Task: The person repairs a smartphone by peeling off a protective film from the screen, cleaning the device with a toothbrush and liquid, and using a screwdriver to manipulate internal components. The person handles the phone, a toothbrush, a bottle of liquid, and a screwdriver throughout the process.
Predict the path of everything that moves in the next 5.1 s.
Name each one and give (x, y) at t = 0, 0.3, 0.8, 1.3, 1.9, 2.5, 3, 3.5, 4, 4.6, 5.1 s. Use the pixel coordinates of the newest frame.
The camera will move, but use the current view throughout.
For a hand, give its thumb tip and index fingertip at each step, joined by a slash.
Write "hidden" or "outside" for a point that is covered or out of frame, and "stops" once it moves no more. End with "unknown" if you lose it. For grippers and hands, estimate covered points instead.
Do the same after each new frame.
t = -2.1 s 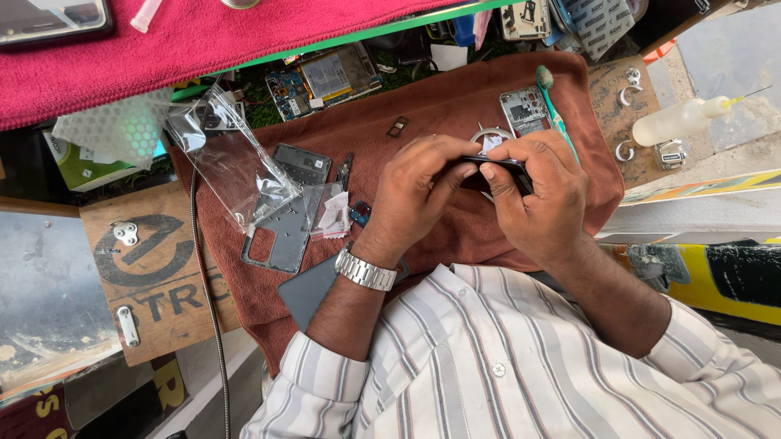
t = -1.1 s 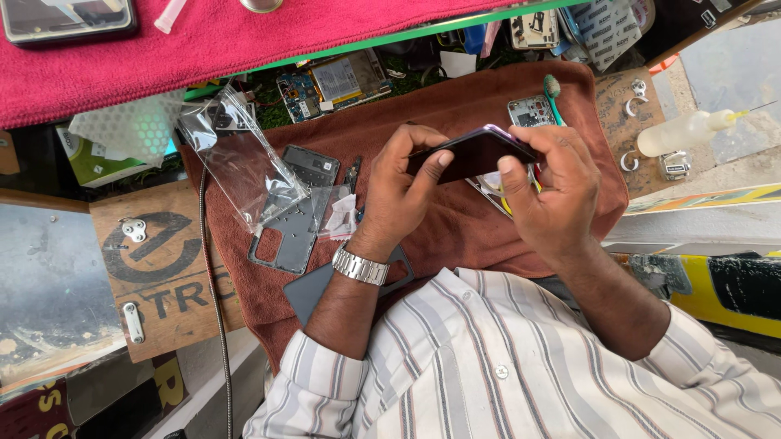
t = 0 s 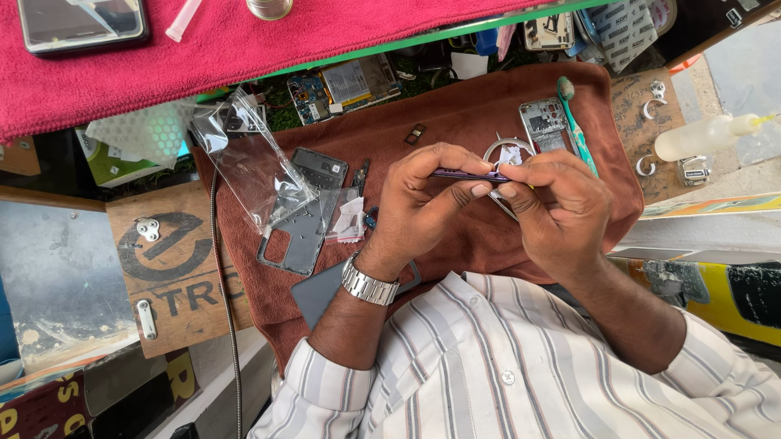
smartphone with exposed battery: (473, 177) (475, 168) (497, 188) (508, 163) (488, 191) (526, 207) (538, 206) (531, 206) (606, 147) (553, 201) (526, 200)
left hand: (485, 188)/(483, 170) (467, 170)/(457, 154) (504, 207)/(510, 192) (507, 189)/(510, 179) (454, 204)/(447, 174) (492, 221)/(490, 194) (498, 228)/(483, 207) (494, 212)/(482, 189) (238, 111)/(248, 118) (470, 191)/(473, 165) (494, 216)/(535, 143)
right hand: (500, 188)/(507, 169) (497, 188)/(506, 163) (544, 193)/(549, 201) (555, 186)/(561, 179) (530, 195)/(553, 162) (563, 214)/(595, 182) (570, 220)/(618, 180) (563, 217)/(599, 191) (677, 168)/(656, 154) (597, 208)/(624, 193) (563, 167)/(559, 161)

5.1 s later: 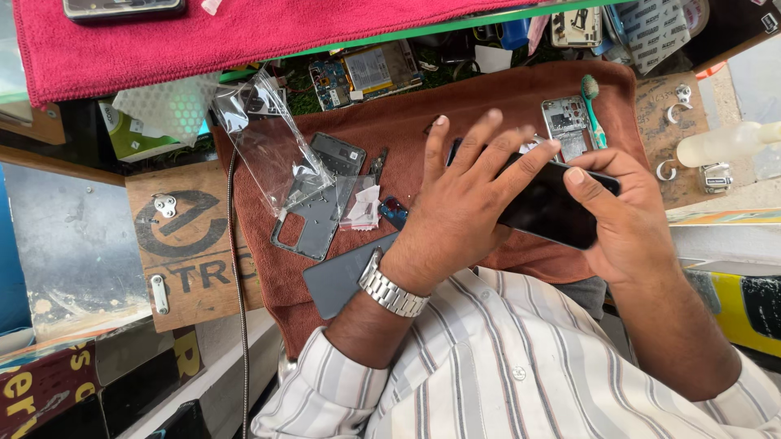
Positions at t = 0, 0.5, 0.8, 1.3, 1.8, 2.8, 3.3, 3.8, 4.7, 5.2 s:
smartphone with exposed battery: (543, 201) (488, 173) (469, 167) (465, 186) (478, 195) (482, 220) (496, 217) (549, 183) stops
green toothbrush: (596, 122) (596, 122) (596, 122) (596, 122) (596, 122) (596, 122) (605, 133) (524, 186) (539, 191) (568, 220)
left hand: (510, 215)/(559, 141) (504, 170)/(513, 140) (440, 125)/(475, 144) (444, 132)/(480, 139) (361, 171)/(348, 164) (447, 231)/(474, 182) (482, 246)/(492, 185) (473, 141)/(488, 168) (517, 158)/(524, 179) (546, 228)/(542, 225)
right hand: (585, 169)/(581, 163) (506, 253)/(521, 168) (486, 251)/(485, 189) (498, 234)/(484, 188) (521, 205)/(477, 177) (476, 233)/(485, 194) (595, 152)/(613, 145) (684, 164)/outside (726, 146)/outside (695, 139)/(762, 117)

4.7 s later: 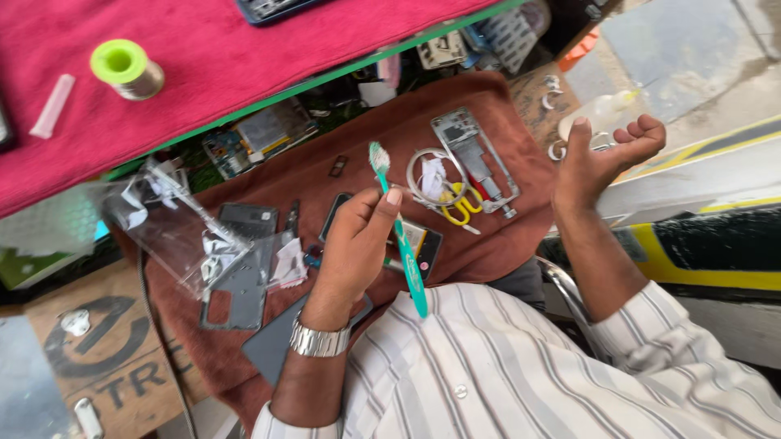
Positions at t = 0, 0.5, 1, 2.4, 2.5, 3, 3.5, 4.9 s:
smartphone with exposed battery: (403, 240) (403, 240) (403, 240) (403, 240) (403, 240) (390, 254) (394, 252) (380, 237)
green toothbrush: (400, 232) (427, 253) (426, 250) (408, 226) (407, 221) (546, 122) (567, 86) (600, 45)
squeeze bottle with yellow nozzle: (598, 115) (574, 118) (533, 122) (560, 121) stops
left hand: (395, 195)/(411, 210) (440, 250)/(440, 246) (440, 254)/(433, 255) (423, 229)/(411, 227) (424, 229)/(409, 223) (390, 288)/(392, 218) (384, 274)/(381, 217) (376, 191)/(395, 211)
right hand: (582, 129)/(638, 122) (554, 130)/(594, 103) (519, 132)/(511, 126) (530, 166)/(551, 145) (479, 216)/(464, 207) (547, 145)/(534, 141) (572, 86)/(556, 74) (569, 71)/(561, 74)

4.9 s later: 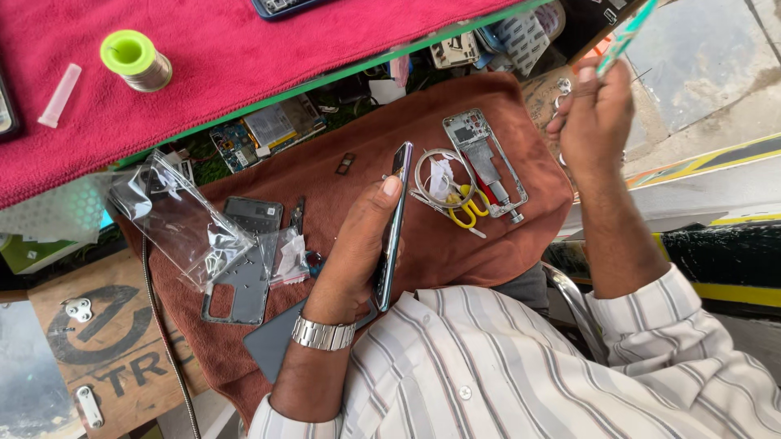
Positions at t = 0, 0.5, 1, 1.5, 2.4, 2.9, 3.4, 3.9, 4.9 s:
smartphone with exposed battery: (394, 227) (392, 225) (406, 210) (403, 209) (409, 260) (411, 251) (408, 259) (405, 250) (380, 224)
green toothbrush: (622, 43) (593, 45) (581, 77) (581, 67) (512, 150) (520, 144) (489, 156) (449, 186) (400, 223)
left hand: (392, 181)/(409, 203) (391, 176)/(406, 203) (407, 193)/(393, 173) (402, 193)/(394, 162) (416, 205)/(426, 255) (413, 200)/(421, 253) (417, 203)/(428, 255) (411, 194)/(418, 252) (371, 173)/(403, 225)
right hand: (589, 69)/(580, 72) (569, 82)/(561, 90) (552, 135)/(545, 133) (562, 87)/(557, 86) (533, 112)/(542, 127) (533, 109)/(559, 118) (487, 112)/(521, 116) (461, 138)/(483, 137) (395, 184)/(409, 160)

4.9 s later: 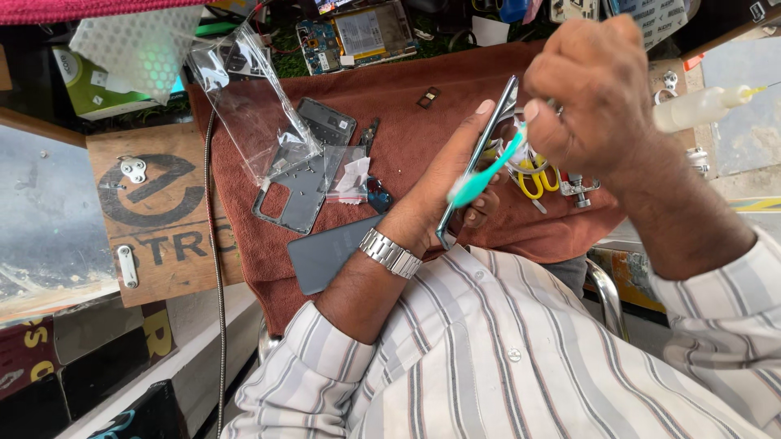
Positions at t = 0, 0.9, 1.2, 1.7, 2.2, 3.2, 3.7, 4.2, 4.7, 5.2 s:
smartphone with exposed battery: (476, 159) (439, 131) (438, 131) (439, 117) (498, 156) (460, 123) (462, 131) (466, 118) (466, 125) (410, 106)
green toothbrush: (500, 162) (557, 149) (544, 201) (561, 177) (607, 114) outside (694, 62) (589, 127) (563, 154) (545, 170)
left hand: (481, 101)/(494, 168) (408, 83)/(459, 92) (370, 81)/(455, 57) (434, 100)/(440, 69) (509, 159)/(527, 142) (466, 136)/(488, 77) (432, 90)/(486, 83) (462, 97)/(481, 71) (463, 108)/(483, 87) (383, 77)/(416, 62)
right hand: (517, 115)/(532, 95) (570, 149)/(542, 179) (537, 208)/(541, 208) (551, 207)/(545, 224) (576, 157)/(563, 181) (757, 96)/(780, 59) outside (590, 189)/(585, 153) (553, 209)/(541, 182) (544, 211)/(533, 189)

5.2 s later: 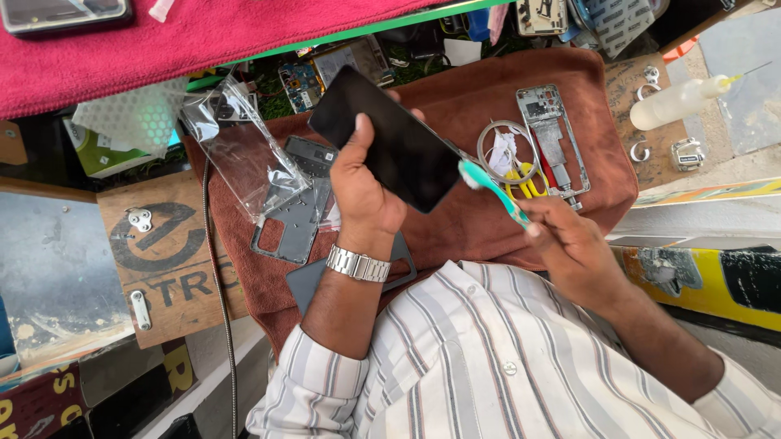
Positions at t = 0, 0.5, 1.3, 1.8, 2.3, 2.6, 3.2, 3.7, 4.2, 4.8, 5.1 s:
smartphone with exposed battery: (388, 138) (400, 147) (462, 203) (436, 207) (432, 207) stops
green toothbrush: (504, 199) (591, 133) (534, 152) stops
clear plastic packaging: (244, 149) (244, 149) (244, 149) (238, 153) (233, 147) (226, 147) (185, 149) (188, 151) (177, 166) stops
silver phone frame: (552, 140) (552, 140) (552, 140) (552, 140) (552, 140) (552, 140) (552, 140) (552, 140) (549, 131) (547, 130) (539, 130)
grey precision screwdriver: (564, 182) (564, 182) (564, 182) (564, 182) (564, 182) (564, 182) (564, 182) (564, 182) (566, 181) (578, 189) (620, 181)
left hand: (359, 115)/(390, 97) (356, 126)/(399, 110) (471, 214)/(460, 162) (284, 213)/(269, 198) (338, 222)/(328, 191) (319, 204)/(314, 197) (213, 197)/(204, 192) (203, 193)/(177, 180) (270, 189)/(263, 185) (300, 183)/(290, 182) (313, 159)/(303, 171)
right hand: (528, 225)/(516, 205) (604, 163)/(612, 142) (507, 178)/(487, 166) (469, 238)/(471, 166) (465, 240)/(470, 167) (461, 240)/(462, 168) (479, 224)/(485, 168) (570, 196)/(583, 187) (565, 204)/(593, 190) (577, 204)/(598, 191) (644, 189)/(640, 183)

